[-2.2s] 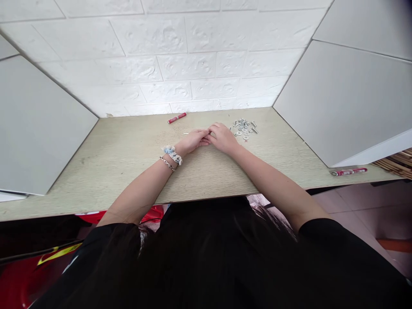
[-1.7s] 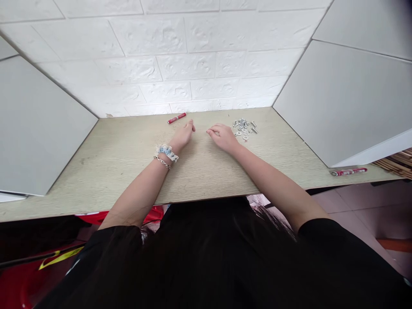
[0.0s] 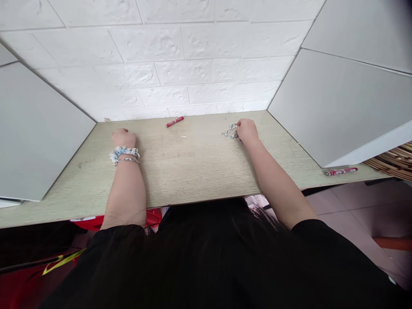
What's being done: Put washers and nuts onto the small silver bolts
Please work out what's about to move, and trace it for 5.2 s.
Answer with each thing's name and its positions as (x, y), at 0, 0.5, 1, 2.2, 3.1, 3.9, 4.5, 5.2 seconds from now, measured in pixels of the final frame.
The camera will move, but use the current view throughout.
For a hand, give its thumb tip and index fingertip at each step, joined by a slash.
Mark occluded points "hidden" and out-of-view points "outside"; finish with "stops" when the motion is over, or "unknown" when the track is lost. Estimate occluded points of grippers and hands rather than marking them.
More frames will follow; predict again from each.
small silver bolt: hidden (216, 127) (202, 134) (189, 131) (198, 131) (202, 138) (204, 139) (206, 140)
flat silver washer: hidden hidden hidden hidden (241, 136) (204, 138) stops
left hand: (134, 130)/(127, 133) (201, 133)/(198, 119) (204, 135)/(203, 134) (193, 132)/(193, 132) (201, 133)/(200, 134) (210, 145)/(211, 146) (209, 138)/(211, 143) (210, 142)/(210, 146)
right hand: (241, 128)/(236, 126) (218, 124)/(219, 124) (235, 119)/(231, 115) (238, 133)/(241, 137) (239, 136)/(244, 136) (202, 138)/(202, 138) (205, 137)/(200, 137) (204, 137)/(203, 139)

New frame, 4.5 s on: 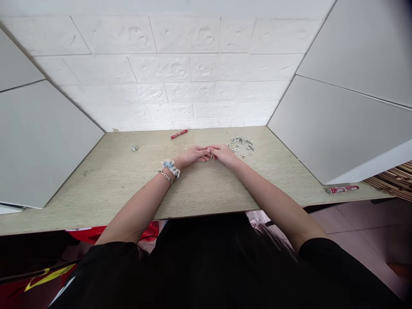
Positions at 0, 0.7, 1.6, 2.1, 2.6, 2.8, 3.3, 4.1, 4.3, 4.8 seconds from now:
small silver nut: hidden hidden hidden hidden (218, 147) (209, 149) stops
left hand: (213, 151)/(214, 156) (213, 155)/(213, 159) (203, 144)/(203, 141) (207, 148)/(208, 148) (212, 154)/(211, 153) (211, 154)/(212, 153) (210, 154)/(212, 153) (208, 156)/(210, 158) (208, 155)/(208, 159) (209, 153)/(209, 156)
right hand: (208, 150)/(204, 149) (208, 150)/(207, 152) (237, 130)/(233, 131) unknown

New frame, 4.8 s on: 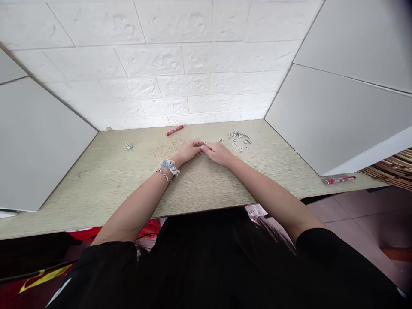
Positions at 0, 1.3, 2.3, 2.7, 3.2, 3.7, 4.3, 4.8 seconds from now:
right hand: (202, 147)/(201, 155) (209, 145)/(203, 146) (206, 147)/(204, 148) (208, 146)/(202, 140) (207, 143)/(210, 150) (207, 145)/(206, 149) stops

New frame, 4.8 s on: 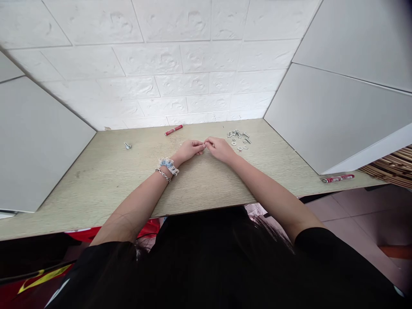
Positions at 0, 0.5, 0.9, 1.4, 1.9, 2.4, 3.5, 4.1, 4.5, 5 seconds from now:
left hand: (207, 147)/(206, 151) (207, 144)/(206, 151) (206, 144)/(209, 143) (203, 142)/(205, 140) (203, 142)/(205, 139) (203, 142)/(203, 138) (204, 142)/(204, 140) (206, 144)/(206, 141) (199, 138)/(198, 139) (205, 145)/(205, 140)
right hand: (207, 144)/(204, 147) (205, 147)/(200, 147) (203, 148)/(199, 143) (208, 134)/(202, 139) (210, 131)/(204, 143) (210, 131)/(206, 145) (207, 133)/(201, 148) (206, 134)/(200, 149) (205, 136)/(205, 151) (203, 150)/(202, 154)

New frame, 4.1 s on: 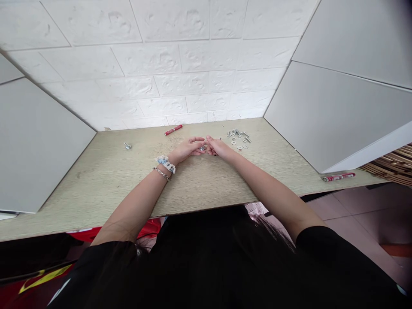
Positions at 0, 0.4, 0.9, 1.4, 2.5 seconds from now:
small silver bolt: (202, 149) (197, 143) (203, 149) (196, 140) (201, 143)
flat silver washer: (202, 149) (195, 143) (203, 150) (195, 140) (200, 143)
small silver nut: (203, 149) (198, 143) (197, 141) (197, 140) (202, 143)
left hand: (205, 143)/(205, 141) (199, 137)/(198, 138) (205, 145)/(205, 140) (197, 135)/(196, 136) (202, 138)/(200, 136)
right hand: (206, 134)/(200, 148) (205, 135)/(205, 150) (203, 150)/(202, 153) (204, 151)/(196, 145) (203, 147)/(197, 142)

